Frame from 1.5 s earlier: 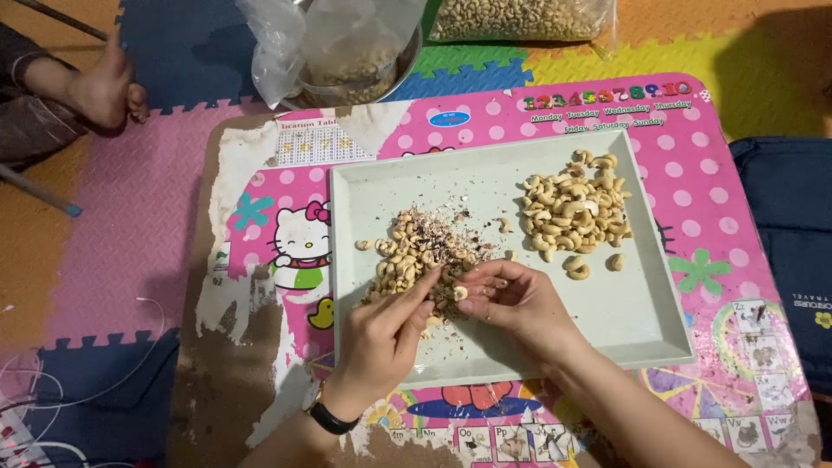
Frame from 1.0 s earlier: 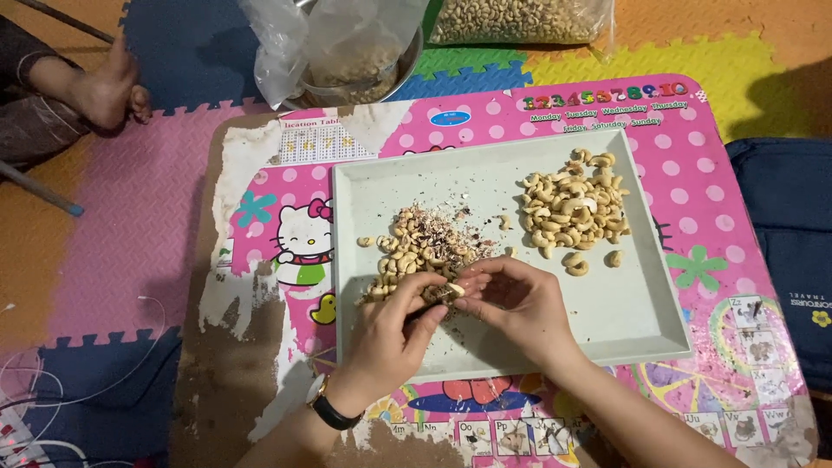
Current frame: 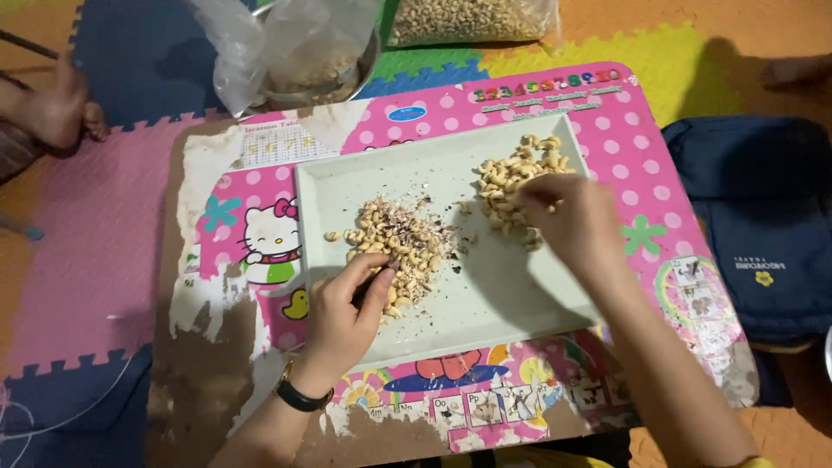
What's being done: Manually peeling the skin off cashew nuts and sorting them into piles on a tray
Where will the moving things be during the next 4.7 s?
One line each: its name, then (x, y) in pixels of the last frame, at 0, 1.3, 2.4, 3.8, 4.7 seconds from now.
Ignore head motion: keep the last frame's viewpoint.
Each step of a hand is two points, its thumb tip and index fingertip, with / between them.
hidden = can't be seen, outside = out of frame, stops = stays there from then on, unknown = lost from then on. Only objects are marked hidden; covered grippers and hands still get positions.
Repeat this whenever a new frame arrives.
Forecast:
cashew nut: hidden (410, 271) (509, 196) hidden hidden
cashew nut: hidden hidden hidden (417, 256) (420, 277)
left hand: (388, 270)/(394, 265) (385, 284)/(391, 244) (378, 274)/(380, 240) (375, 276)/(388, 245) (383, 284)/(406, 255)
right hand: (526, 209)/(519, 189) (421, 271)/(406, 264) (520, 209)/(517, 187) (431, 262)/(413, 251) (429, 287)/(415, 269)

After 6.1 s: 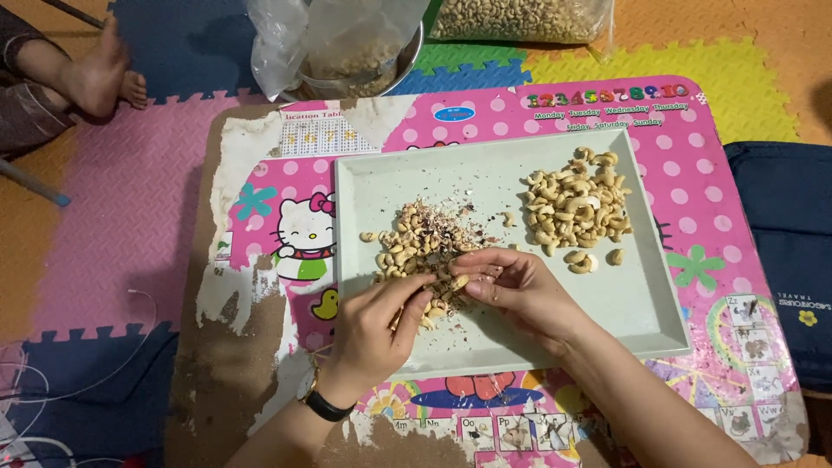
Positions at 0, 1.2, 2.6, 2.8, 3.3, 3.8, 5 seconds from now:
cashew nut: (460, 282) (459, 287) (459, 297) (459, 297) (458, 300) (458, 301) (464, 283)
left hand: (425, 295)/(430, 274) (422, 303)/(454, 280) (430, 302)/(458, 283) (436, 308)/(459, 281) (434, 308)/(459, 284) (433, 307)/(458, 285) (434, 302)/(457, 277)

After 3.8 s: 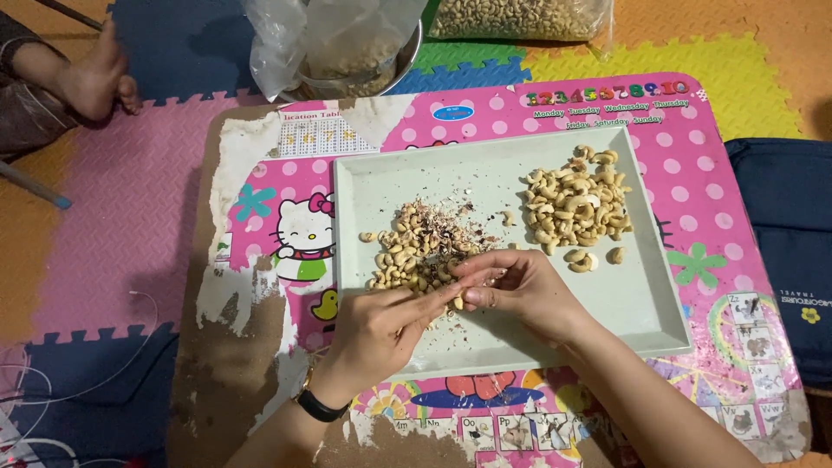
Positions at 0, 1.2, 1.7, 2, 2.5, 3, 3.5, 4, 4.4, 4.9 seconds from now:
cashew nut: (458, 302) (464, 283) (466, 277) (464, 283) stops
right hand: (467, 301)/(456, 274) (472, 282)/(456, 266) (473, 284)/(460, 268) (473, 289)/(458, 271) (471, 292)/(464, 277) (470, 297)/(464, 281) (476, 288)/(471, 276) stops

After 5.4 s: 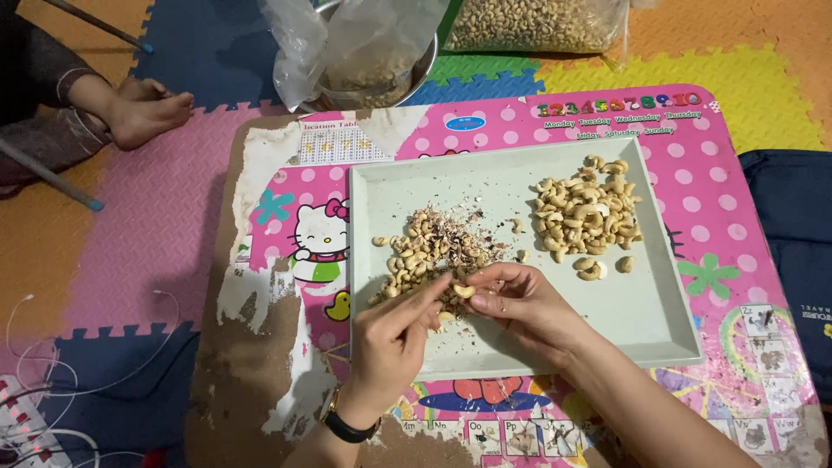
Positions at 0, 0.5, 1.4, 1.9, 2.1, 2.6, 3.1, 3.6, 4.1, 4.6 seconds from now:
small black-handled peeling knife: (411, 322) (405, 304) (386, 295) (406, 310) (407, 309) (411, 312) stops
left hand: (430, 307)/(443, 281) (425, 296)/(425, 276) (398, 297)/(402, 260) (430, 313)/(450, 272) (426, 312)/(449, 274) (436, 312)/(451, 274) (433, 315)/(453, 275) (432, 310)/(454, 278) (432, 314)/(455, 278) (425, 312)/(456, 280)
right hand: (476, 302)/(471, 282) (558, 242)/(552, 220) (436, 265)/(422, 248) (470, 288)/(458, 281) (475, 290)/(464, 281) (468, 305)/(455, 284) (465, 310)/(460, 288) (465, 311)/(459, 289) (465, 310)/(460, 290) (464, 314)/(468, 295)

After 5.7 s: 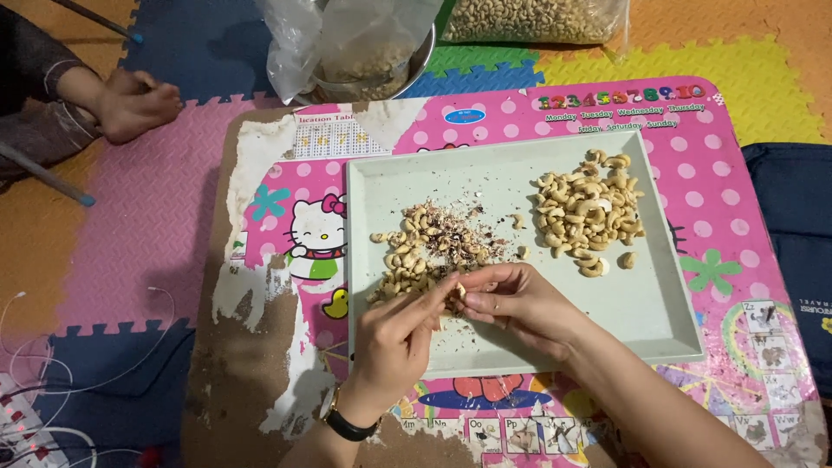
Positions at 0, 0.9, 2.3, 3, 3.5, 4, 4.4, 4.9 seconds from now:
left hand: (430, 310)/(453, 273) (436, 296)/(459, 268) (441, 301)/(451, 261) (436, 299)/(454, 268) (432, 298)/(442, 262) (431, 293)/(431, 254) (429, 295)/(432, 254) (444, 313)/(457, 273)
right hand: (471, 300)/(460, 284) (473, 295)/(465, 284) (470, 292)/(465, 270) (468, 298)/(464, 270) (467, 306)/(461, 279) (576, 242)/(561, 221) (487, 311)/(470, 286) (491, 291)/(478, 278)

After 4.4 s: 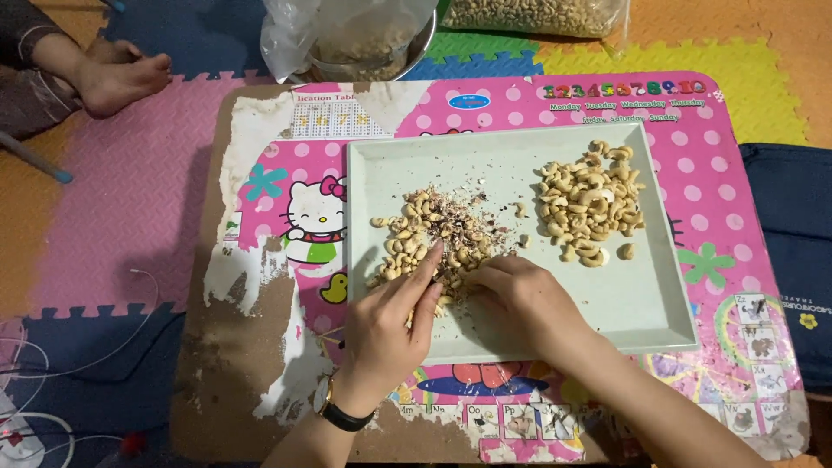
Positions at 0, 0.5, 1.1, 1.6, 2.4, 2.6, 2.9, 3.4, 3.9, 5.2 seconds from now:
small black-handled peeling knife: (407, 294) (421, 306) (424, 303) (421, 300) (419, 303) (420, 300) (417, 301) (414, 311) (420, 303) (418, 305)
cashew nut: hidden (476, 280) (474, 288) (472, 287) (471, 287) (472, 289) (472, 288) (459, 291) stops
left hand: (431, 286)/(437, 244) (445, 304)/(460, 264) (448, 307)/(470, 264) (441, 299)/(470, 264) (435, 299)/(464, 265) (440, 299)/(464, 263) (433, 302)/(464, 266) (434, 299)/(461, 268) (438, 304)/(462, 265) (424, 305)/(465, 264)
right hand: (486, 303)/(470, 278) (491, 282)/(478, 269) (486, 288)/(469, 277) (489, 288)/(472, 279) (487, 290)/(468, 283) (488, 291)/(472, 281) (486, 292)/(471, 280) (474, 300)/(462, 288) (475, 298)/(469, 287) (479, 292)/(466, 286)

